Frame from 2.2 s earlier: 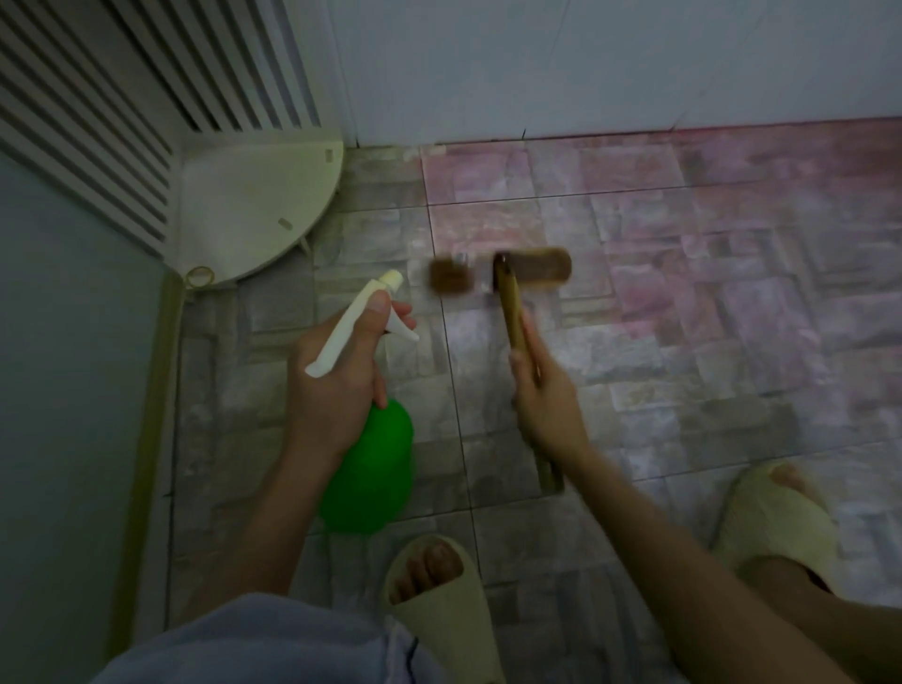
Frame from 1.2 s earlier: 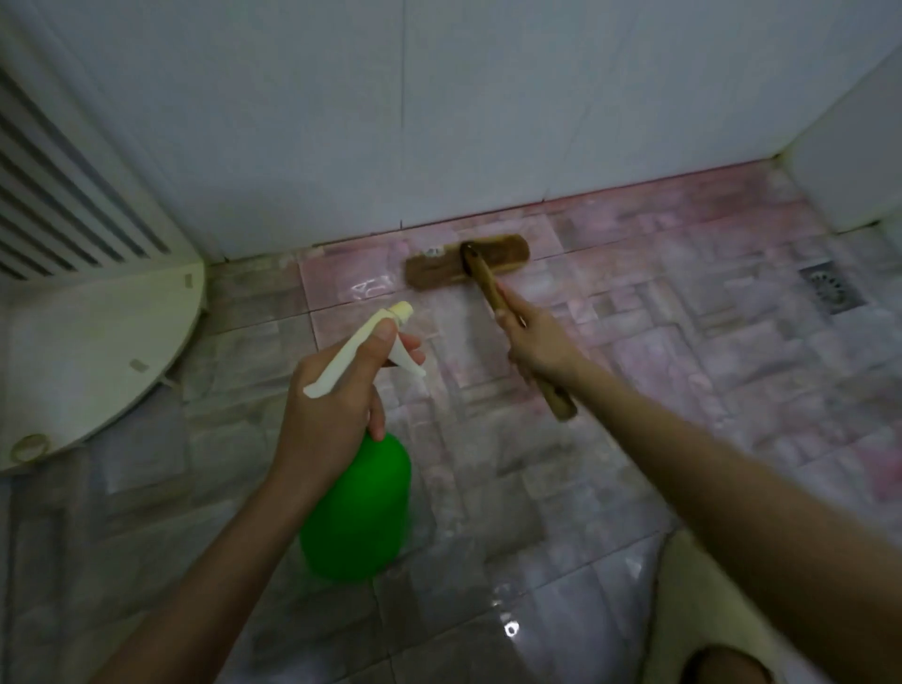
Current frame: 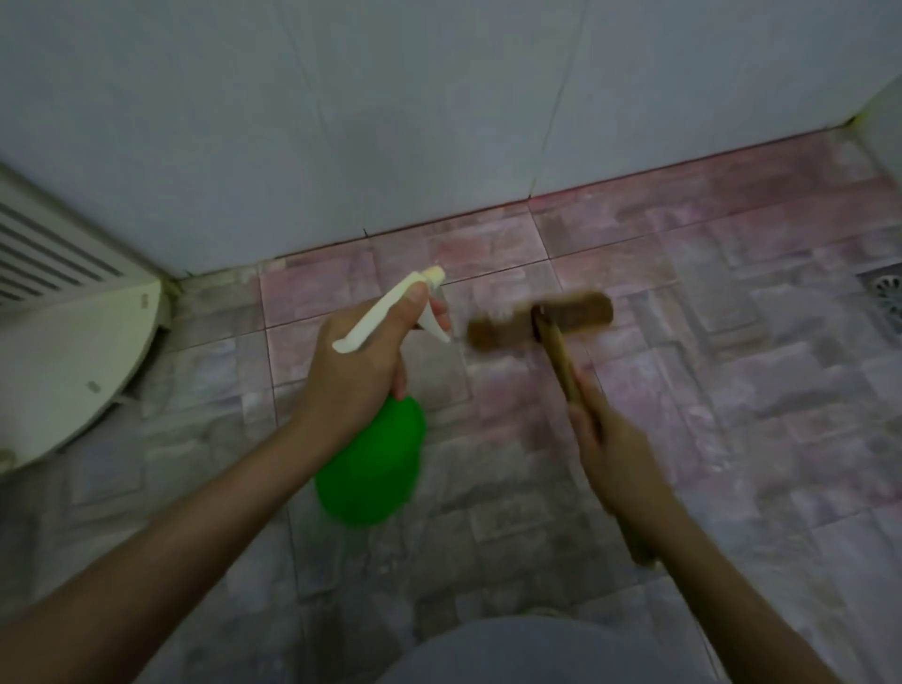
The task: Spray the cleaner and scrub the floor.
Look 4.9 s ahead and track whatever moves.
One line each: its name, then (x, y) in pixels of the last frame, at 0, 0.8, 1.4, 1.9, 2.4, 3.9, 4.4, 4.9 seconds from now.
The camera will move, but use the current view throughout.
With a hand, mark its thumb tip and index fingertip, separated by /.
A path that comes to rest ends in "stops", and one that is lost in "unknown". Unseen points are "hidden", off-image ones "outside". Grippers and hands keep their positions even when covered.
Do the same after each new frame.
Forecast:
green spray bottle with white trigger: (376, 437) (502, 395) (631, 325) (696, 246) (702, 254) (626, 438) (685, 557) (785, 634)
wooden T-shaped scrub brush: (561, 364) (694, 360) (762, 218) (852, 213) (819, 315) (849, 558) outside outside
left hand: (414, 276)/(447, 302) (550, 243)/(568, 272) (722, 170)/(739, 199) (813, 104)/(799, 155) (849, 155)/(827, 196) (806, 422)/(760, 449) (890, 594)/(841, 604) outside
right hand: (571, 396)/(565, 354) (697, 389)/(702, 344) (762, 230)/(772, 201) (848, 226)/(861, 202) (810, 348)/(826, 313) (819, 592)/(862, 563) outside outside

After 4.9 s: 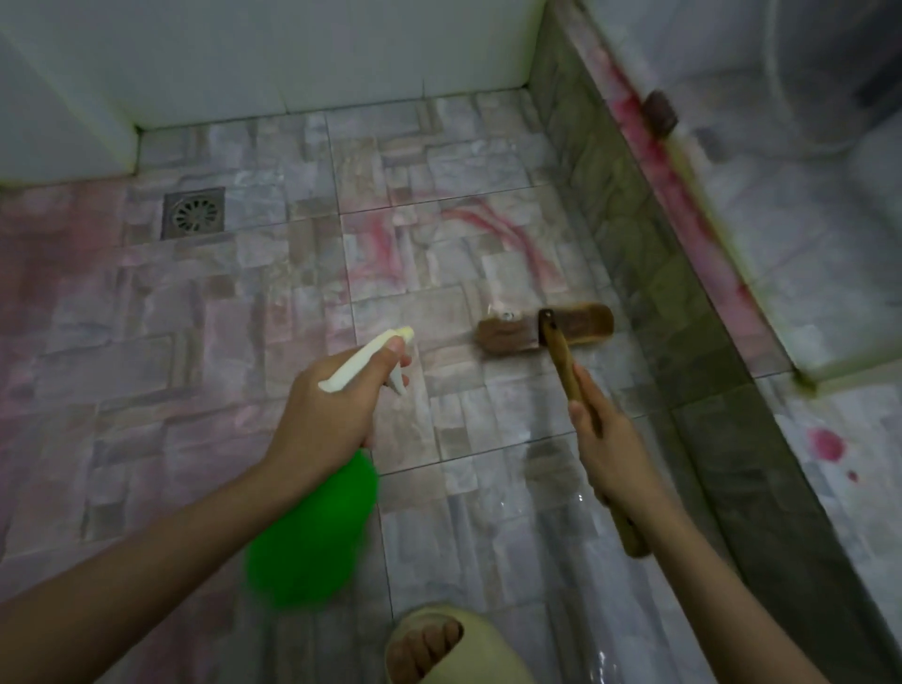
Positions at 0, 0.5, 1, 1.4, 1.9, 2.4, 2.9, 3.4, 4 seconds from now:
green spray bottle with white trigger: (324, 505) (415, 402) (417, 379) (398, 359) (376, 366) (397, 369) (452, 408) (433, 378) (375, 339)
wooden T-shaped scrub brush: (565, 368) (584, 364) (574, 351) (570, 344) (550, 246) (589, 322) (639, 423) (578, 287) (537, 206)
left hand: (395, 330)/(411, 361) (501, 253)/(473, 311) (503, 235)/(478, 292) (473, 212)/(454, 258) (407, 209)/(411, 257) (430, 209)/(439, 260) (505, 257)/(514, 303) (460, 222)/(491, 248) (393, 195)/(423, 217)
right hand: (572, 398)/(573, 356) (594, 395)/(593, 355) (585, 378)/(584, 338) (581, 372)/(582, 332) (557, 262)/(556, 235) (600, 343)/(595, 308) (654, 452)/(645, 404) (587, 305)/(583, 273) (546, 215)/(542, 190)

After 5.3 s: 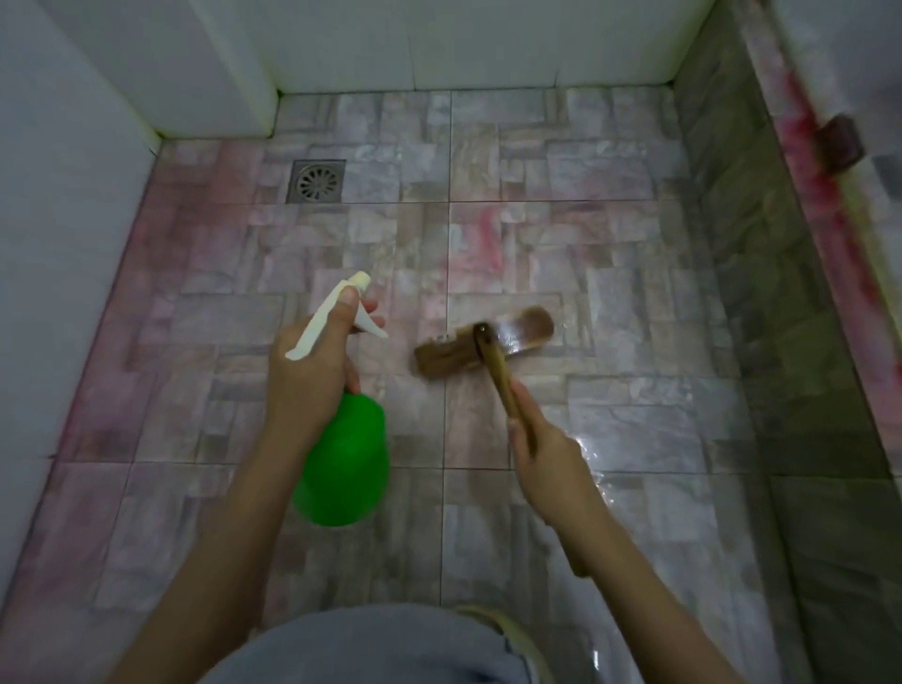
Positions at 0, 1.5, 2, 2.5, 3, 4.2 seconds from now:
green spray bottle with white trigger: (344, 437) (361, 249) (358, 247) (377, 228) (451, 208) (431, 156)
wooden T-shaped scrub brush: (502, 381) (555, 219) (577, 253) (603, 216) (645, 127) (561, 109)
left hand: (349, 281)/(385, 304) (398, 107)/(420, 127) (400, 99)/(424, 144) (423, 69)/(439, 130) (508, 65)/(518, 113) (470, 14)/(486, 46)
right hand: (513, 417)/(514, 370) (560, 232)/(555, 201) (585, 269)/(584, 239) (610, 228)/(612, 205) (652, 138)/(651, 119) (567, 118)/(560, 100)

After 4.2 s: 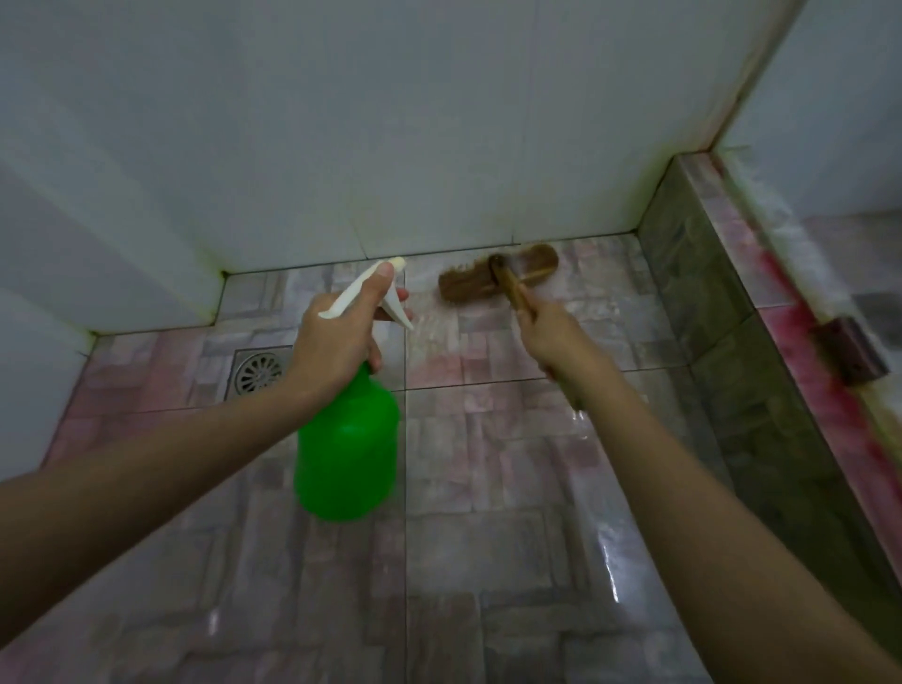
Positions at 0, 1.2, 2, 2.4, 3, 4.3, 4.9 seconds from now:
green spray bottle with white trigger: (350, 423) (134, 469) (138, 412) (102, 431) (77, 444) (235, 402) (283, 385)
wooden T-shaped scrub brush: (516, 296) (306, 299) (286, 314) (306, 300) (278, 302) (485, 282) (577, 267)
left hand: (384, 262)/(408, 288) (123, 325)/(150, 331) (129, 273)/(165, 313) (89, 290)/(131, 315) (62, 307)/(93, 319) (248, 259)/(275, 277) (293, 245)/(321, 253)
right hand: (523, 309)/(513, 284) (302, 308)/(298, 275) (285, 340)/(298, 307) (292, 323)/(313, 291) (278, 323)/(289, 291) (498, 299)/(494, 266) (581, 288)/(584, 258)

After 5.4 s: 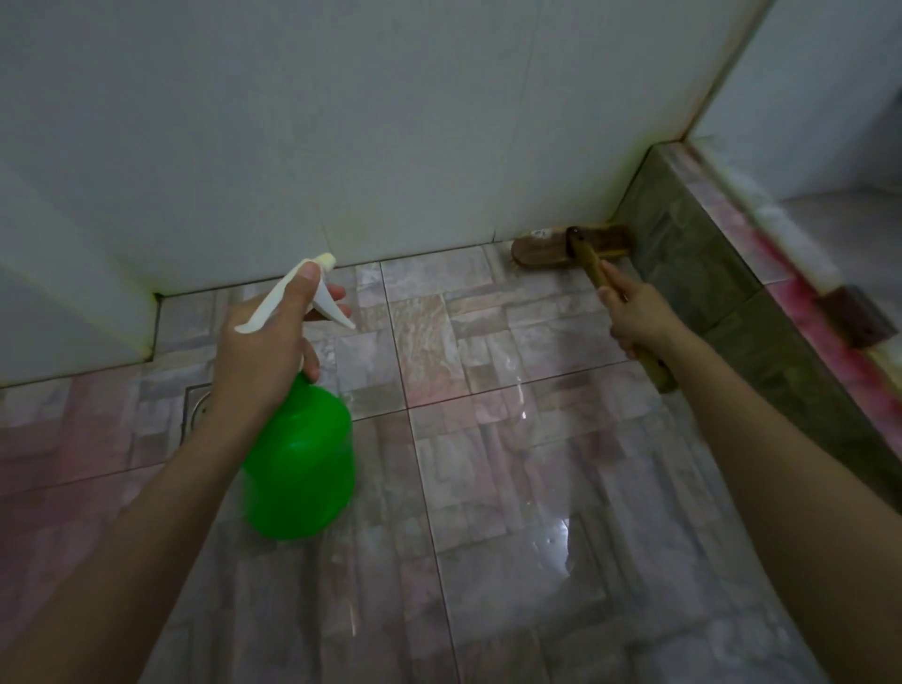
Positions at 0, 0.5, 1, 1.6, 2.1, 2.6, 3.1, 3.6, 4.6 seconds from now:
green spray bottle with white trigger: (300, 434) (330, 439) (319, 459) (236, 506) (104, 583) outside outside outside outside
wooden T-shaped scrub brush: (593, 272) (621, 334) (567, 352) (479, 301) (416, 398) (307, 455) (220, 377) (410, 371) (336, 577)
left hand: (307, 250)/(342, 264) (341, 274)/(378, 288) (331, 295)/(364, 309) (221, 318)/(272, 336) (76, 382)/(118, 385) outside outside (75, 483)/(132, 493) outside
right hand: (604, 288)/(600, 263) (627, 345)/(619, 311) (574, 384)/(581, 342) (487, 318)/(487, 284) (424, 425)/(422, 380) (319, 494)/(314, 438) (229, 393)/(222, 352) (422, 392)/(415, 350) (365, 624)/(338, 554)

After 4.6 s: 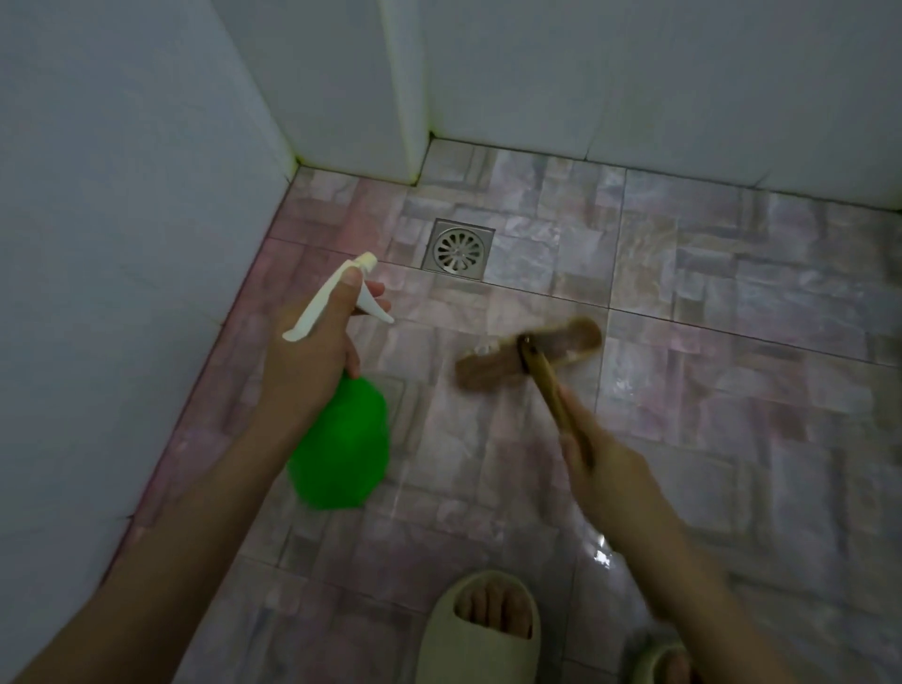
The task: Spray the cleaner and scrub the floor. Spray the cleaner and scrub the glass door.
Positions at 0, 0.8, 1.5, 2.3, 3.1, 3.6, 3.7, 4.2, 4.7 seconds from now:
green spray bottle with white trigger: (342, 420) (334, 368) hidden hidden hidden hidden hidden hidden hidden
wooden T-shaped scrub brush: (550, 392) (467, 242) hidden hidden hidden hidden hidden hidden hidden
left hand: (351, 260)/(390, 273) (324, 220)/(352, 229) unknown
right hand: (561, 432)/(556, 378) (475, 262)/(473, 227) unknown

